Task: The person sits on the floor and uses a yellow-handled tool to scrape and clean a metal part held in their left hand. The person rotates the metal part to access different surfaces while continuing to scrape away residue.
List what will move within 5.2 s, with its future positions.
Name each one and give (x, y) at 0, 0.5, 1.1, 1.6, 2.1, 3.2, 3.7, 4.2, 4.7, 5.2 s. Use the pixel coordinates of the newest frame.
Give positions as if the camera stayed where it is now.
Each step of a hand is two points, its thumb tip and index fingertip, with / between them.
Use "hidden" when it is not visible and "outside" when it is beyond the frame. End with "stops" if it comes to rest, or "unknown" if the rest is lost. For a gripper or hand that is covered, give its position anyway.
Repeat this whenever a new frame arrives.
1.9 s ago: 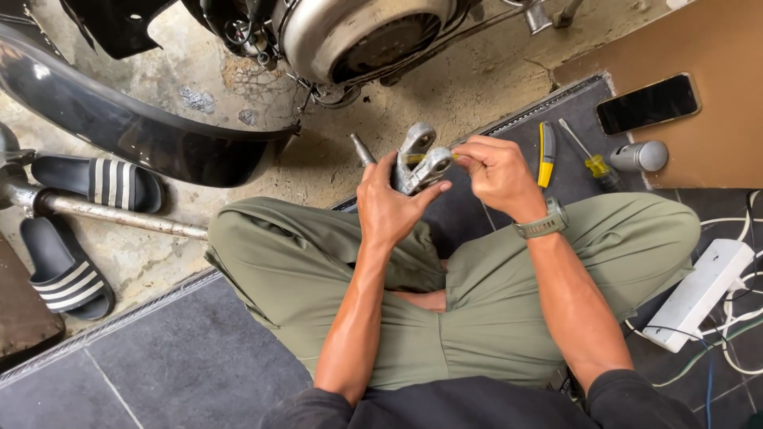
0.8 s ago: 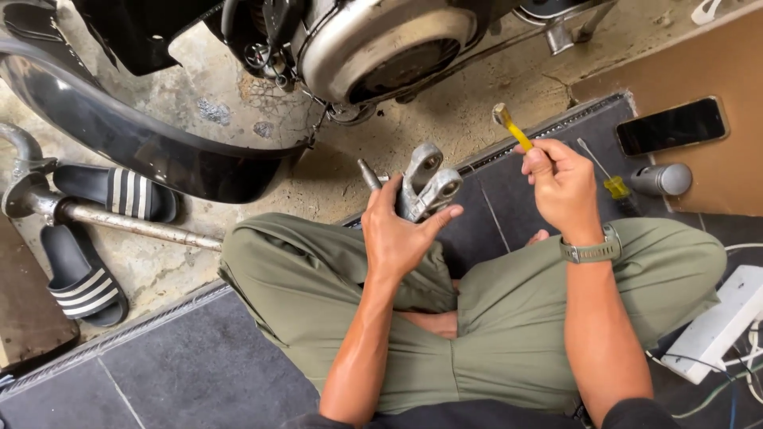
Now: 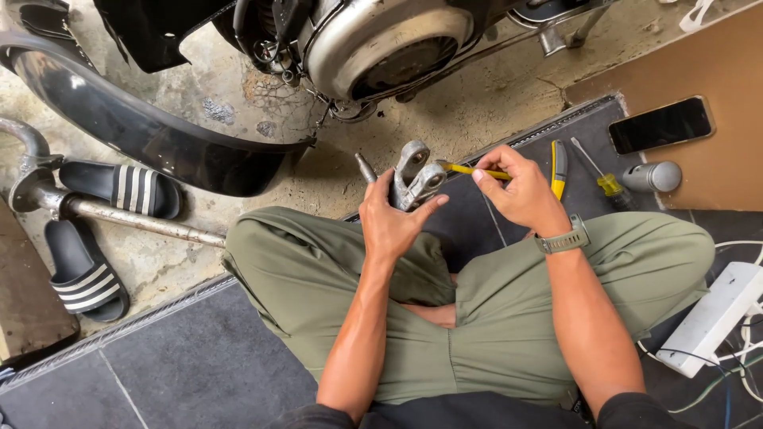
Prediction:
yellow-handled wire brush: (479, 173) (466, 181) (468, 179) (466, 178) (462, 178) stops
right hand: (478, 174)/(479, 167) (463, 183)/(465, 176) (458, 179)/(462, 173) (453, 180)/(456, 173) (454, 177)/(457, 173) (462, 172)/(467, 164) (452, 178)/(459, 171) (454, 180)/(462, 171) (465, 178)/(466, 169) (453, 182)/(456, 175)

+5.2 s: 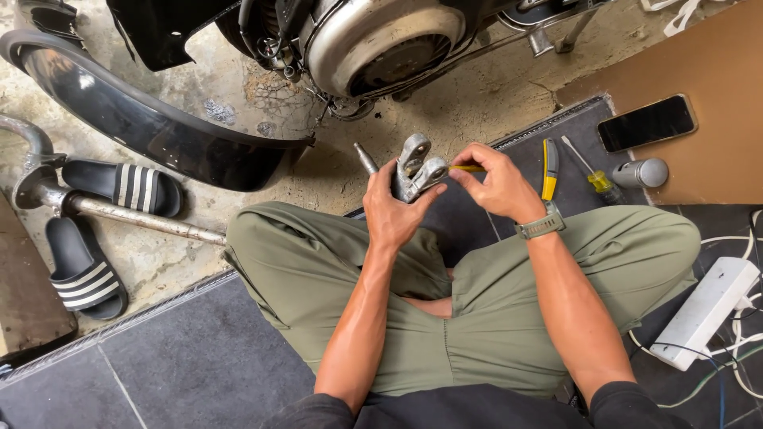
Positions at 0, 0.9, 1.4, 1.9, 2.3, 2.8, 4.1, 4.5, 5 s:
yellow-handled wire brush: (455, 168) (460, 164) (463, 162) (463, 160) (465, 158) (462, 160) (469, 157) (465, 158) (462, 159)
right hand: (450, 174)/(452, 167) (459, 168)/(461, 162) (457, 167)/(460, 162) (459, 165)/(459, 161) (459, 162)/(459, 159) (455, 163)/(456, 161) (470, 157)/(474, 155) (468, 158)/(470, 157) (463, 158)/(466, 157)

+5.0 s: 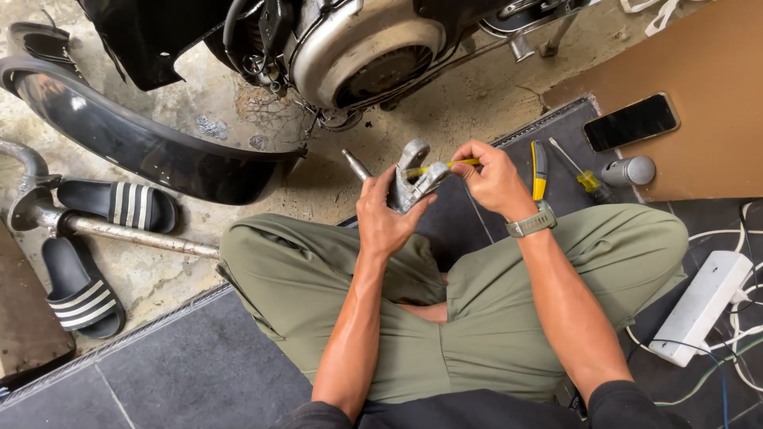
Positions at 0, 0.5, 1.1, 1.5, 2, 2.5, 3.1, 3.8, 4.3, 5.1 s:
yellow-handled wire brush: (449, 164) (452, 164) (450, 166) (451, 167) (452, 167) (444, 175) (454, 177) (462, 173) (474, 163) (465, 168)
left hand: (432, 195)/(394, 164) (434, 198)/(396, 164) (435, 199)/(397, 166) (436, 202)/(399, 166) (435, 201)/(399, 164) (434, 202)/(408, 163) (427, 208)/(413, 163) (424, 209)/(415, 165) (420, 208)/(411, 164) (419, 204)/(407, 163)
right hand: (450, 163)/(453, 162) (457, 163)/(460, 161) (453, 166)/(456, 164) (450, 168)/(453, 166) (455, 168)/(456, 164) (448, 170)/(448, 170) (455, 175)/(460, 172) (460, 173)/(467, 170) (481, 160)/(485, 157) (469, 164)/(474, 162)

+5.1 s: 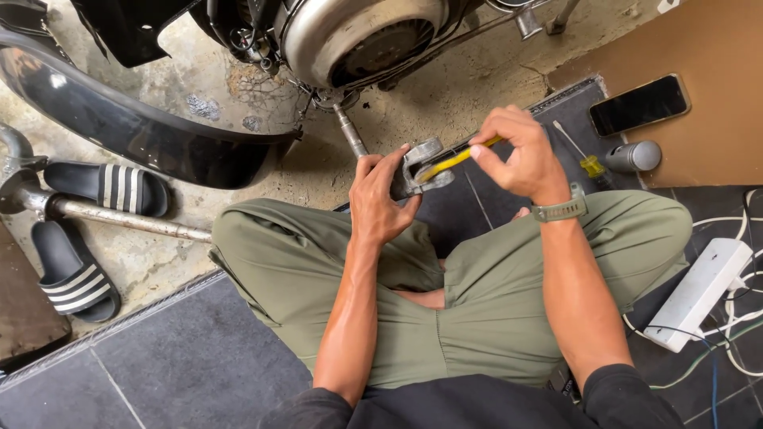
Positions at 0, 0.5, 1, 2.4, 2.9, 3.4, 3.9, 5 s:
left hand: (417, 190)/(405, 147) (417, 191)/(407, 148) (421, 193)/(410, 146) (425, 194)/(413, 146) (423, 192)/(406, 146) (422, 193)/(407, 146) (424, 192)/(403, 148) (434, 192)/(405, 149)

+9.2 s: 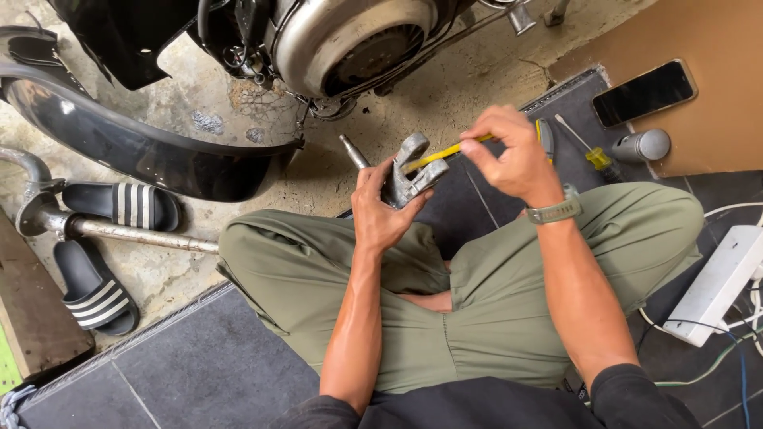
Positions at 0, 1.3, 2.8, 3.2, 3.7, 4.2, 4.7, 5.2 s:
silver forked metal part with shaft: (401, 181) (390, 180) (389, 171) (391, 171) (393, 170) (391, 171) (396, 180) (408, 187)
yellow-handled wire brush: (458, 148) (465, 145) (493, 165) (469, 163) (440, 171) (468, 152) (464, 144) (449, 154)
left hand: (431, 194)/(394, 154) (421, 186)/(383, 150) (400, 188)/(385, 155) (400, 190)/(388, 151) (400, 188)/(389, 150) (416, 185)/(388, 148) (430, 189)/(388, 149) (441, 197)/(403, 152)
right hand: (457, 142)/(463, 140) (484, 142)/(481, 131) (522, 158)/(525, 155) (494, 157)/(493, 151) (441, 175)/(444, 167) (498, 145)/(495, 141) (490, 136)/(499, 126) (467, 143)/(467, 136)

